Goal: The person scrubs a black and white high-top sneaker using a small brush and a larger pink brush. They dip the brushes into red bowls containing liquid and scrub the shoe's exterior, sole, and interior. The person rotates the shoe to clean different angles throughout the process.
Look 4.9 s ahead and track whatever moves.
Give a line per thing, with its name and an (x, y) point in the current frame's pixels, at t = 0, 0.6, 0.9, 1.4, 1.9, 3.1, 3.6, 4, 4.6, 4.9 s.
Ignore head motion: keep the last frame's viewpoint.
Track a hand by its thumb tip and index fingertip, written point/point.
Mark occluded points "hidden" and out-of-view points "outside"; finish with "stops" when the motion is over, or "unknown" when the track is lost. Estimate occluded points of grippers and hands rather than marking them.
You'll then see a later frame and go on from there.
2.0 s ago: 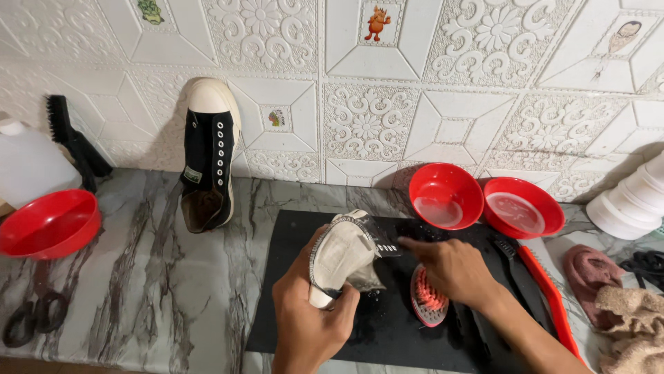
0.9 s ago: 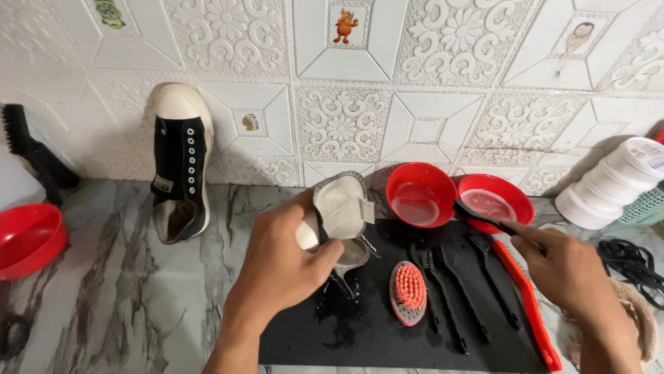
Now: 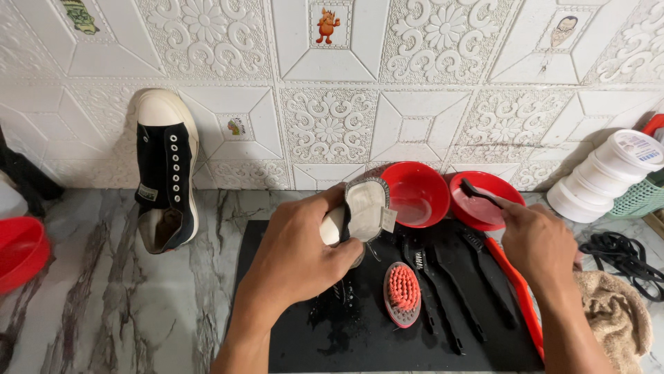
black and white canvas sneaker: (358, 220) (328, 220) (338, 211) (366, 219) (366, 215) (318, 229) (282, 274) (299, 285) (302, 287) (306, 281)
small black brush: (496, 201) (417, 249) (368, 248) (387, 243) (389, 239) (398, 262) (481, 274) (466, 280) stops
pink oval scrub brush: (403, 294) (403, 294) (403, 294) (403, 294) (403, 294) (403, 294) (403, 294) (403, 294) (421, 272) (521, 198)
left hand: (357, 246)/(355, 234) (329, 220)/(334, 196) (341, 208)/(348, 189) (366, 229)/(370, 220) (370, 226)/(371, 219) (318, 246)/(317, 228) (262, 340)/(259, 320) (285, 344)/(244, 311) (281, 336)/(256, 307) (269, 298)/(270, 277)
right hand: (510, 217)/(497, 202) (438, 272)/(436, 265) (400, 279)/(370, 248) (409, 274)/(376, 257) (399, 271)/(381, 255) (418, 278)/(404, 267) (489, 294)/(498, 296) (407, 311)/(426, 273) (408, 310)/(423, 249) (531, 200)/(522, 177)

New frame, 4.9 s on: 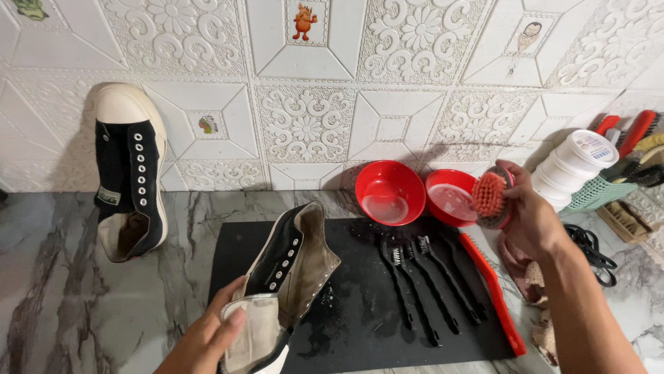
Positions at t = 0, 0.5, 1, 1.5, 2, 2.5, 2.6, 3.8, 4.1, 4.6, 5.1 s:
black and white canvas sneaker: (285, 286) (292, 279) (300, 270) (309, 277) (294, 281) (300, 294) (308, 290) (308, 298) (303, 301) (304, 297) (286, 293)
pink oval scrub brush: (493, 196) (452, 195) (417, 187) (381, 200) (315, 273) (312, 286) (319, 253) (320, 278) (320, 286) (325, 268) (427, 186)
left hand: (246, 305)/(247, 283) (264, 321)/(253, 261) (303, 287)/(263, 268) (300, 303)/(299, 281) (290, 309)/(302, 279) (287, 306)/(300, 274) (289, 305)/(300, 273) (296, 307)/(306, 272) (292, 303)/(308, 266) (286, 304)/(301, 268) (263, 300)/(270, 259)
right hand: (502, 198)/(493, 176) (458, 217)/(446, 190) (416, 210)/(407, 180) (381, 228)/(368, 202) (318, 301)/(319, 304) (316, 307)/(305, 297) (319, 290)/(310, 281) (338, 302)/(300, 299) (340, 310)/(315, 315) (354, 298)/(308, 300) (418, 199)/(418, 180)

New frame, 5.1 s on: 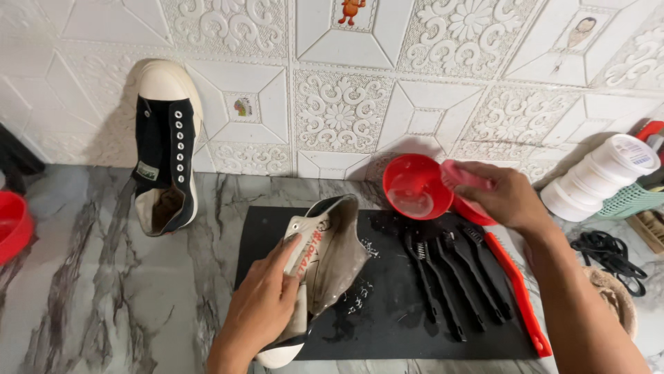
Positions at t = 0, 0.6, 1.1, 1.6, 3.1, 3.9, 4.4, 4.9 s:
black and white canvas sneaker: (316, 275) (311, 272) (327, 287) (319, 278) (345, 263) (358, 259) (360, 261) (363, 265)
pink oval scrub brush: (464, 179) (483, 188) (343, 234) (403, 237) (379, 259) hidden hidden hidden
left hand: (295, 280)/(301, 241) (291, 272)/(296, 239) (322, 266)/(319, 262) (327, 213)/(327, 190) (347, 320)/(328, 259) (353, 310)/(340, 261) stops
right hand: (453, 191)/(453, 173) (481, 201)/(477, 182) (347, 244)/(342, 223) (421, 225)/(399, 214) (390, 259)/(383, 244) (357, 331)/(362, 330) (363, 311)/(360, 314) (358, 324)/(371, 327)

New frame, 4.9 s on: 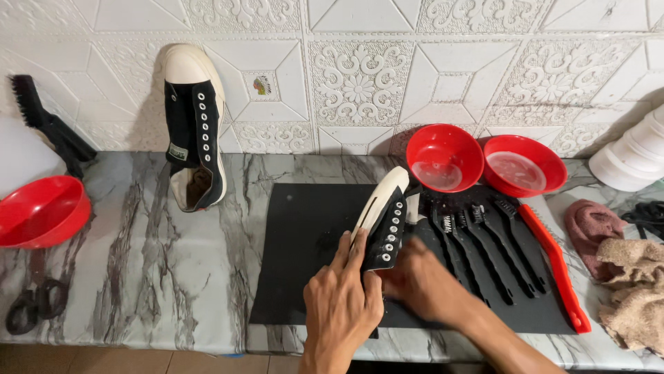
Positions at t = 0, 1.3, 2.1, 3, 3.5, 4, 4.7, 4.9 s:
black and white canvas sneaker: (382, 234) (390, 232) (347, 189) (347, 196) (348, 186) (347, 182) (381, 188) (411, 197)
pink oval scrub brush: hidden hidden (371, 247) (374, 262) (376, 269) (398, 220) (382, 275) (385, 271)
left hand: (368, 275)/(363, 234) (387, 281)/(365, 230) (309, 180)/(352, 180) (308, 199)/(323, 162) (321, 191)/(321, 172) (315, 176)/(330, 159) (351, 186)/(367, 168) (392, 190)/(407, 161)
right hand: (379, 291)/(392, 295) (376, 302)/(402, 307) (369, 276)/(360, 254) (372, 274)/(390, 251) (370, 255)/(390, 282) (385, 251)/(399, 252) (383, 267)/(407, 280) (402, 271)/(417, 267)

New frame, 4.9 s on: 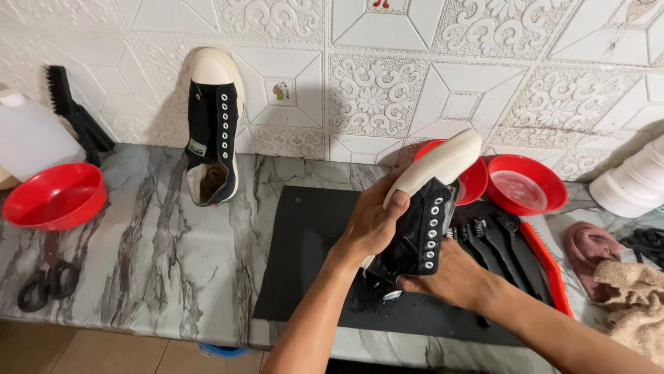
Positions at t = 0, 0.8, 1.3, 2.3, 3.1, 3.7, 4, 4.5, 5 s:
black and white canvas sneaker: (420, 208) (420, 207) (377, 189) (328, 200) (361, 208) (365, 221) (370, 220) (371, 205) (371, 203)
pink oval scrub brush: (390, 278) (406, 263) (416, 252) (406, 244) (414, 244) stops
left hand: (404, 200)/(418, 174) (402, 189)/(413, 160) (343, 178)/(353, 158) (289, 177)/(337, 165) (335, 164)/(365, 168) (340, 176)/(347, 164) (385, 226)/(324, 164) (341, 216)/(363, 148) (341, 206)/(365, 158)
right hand: (405, 281)/(420, 279) (401, 280)/(406, 279) (423, 281)/(407, 256) (418, 223)/(401, 239) (388, 215)/(384, 198) (375, 199)/(397, 158) (407, 226)/(392, 170) (416, 208)/(407, 166) (505, 269)/(521, 277)

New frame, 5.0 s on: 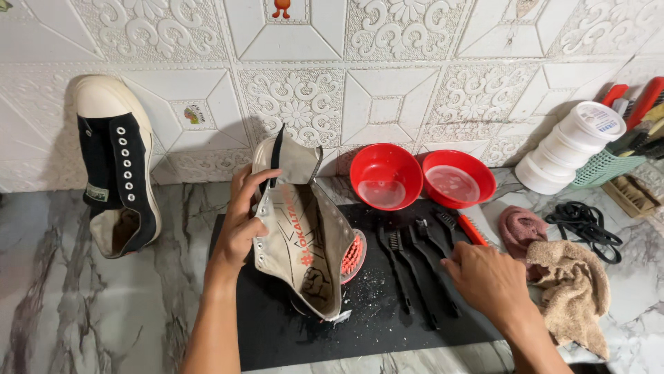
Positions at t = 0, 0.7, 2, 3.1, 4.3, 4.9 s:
black and white canvas sneaker: (296, 229) (294, 228) (281, 236) (288, 242) (286, 229) (299, 205)
small black brush: (441, 249) (482, 188) (292, 269) (299, 263) (473, 187) (407, 196)
left hand: (263, 237)/(282, 180) (258, 239)/(273, 187) (254, 236)/(273, 188) (265, 235)/(285, 191) (256, 200)/(264, 202) (266, 205)/(290, 168)
right hand: (444, 267)/(460, 271) (492, 197)/(490, 194) (328, 259)/(315, 271) (325, 259)/(332, 267) (491, 202)/(480, 193) (428, 205)/(422, 199)

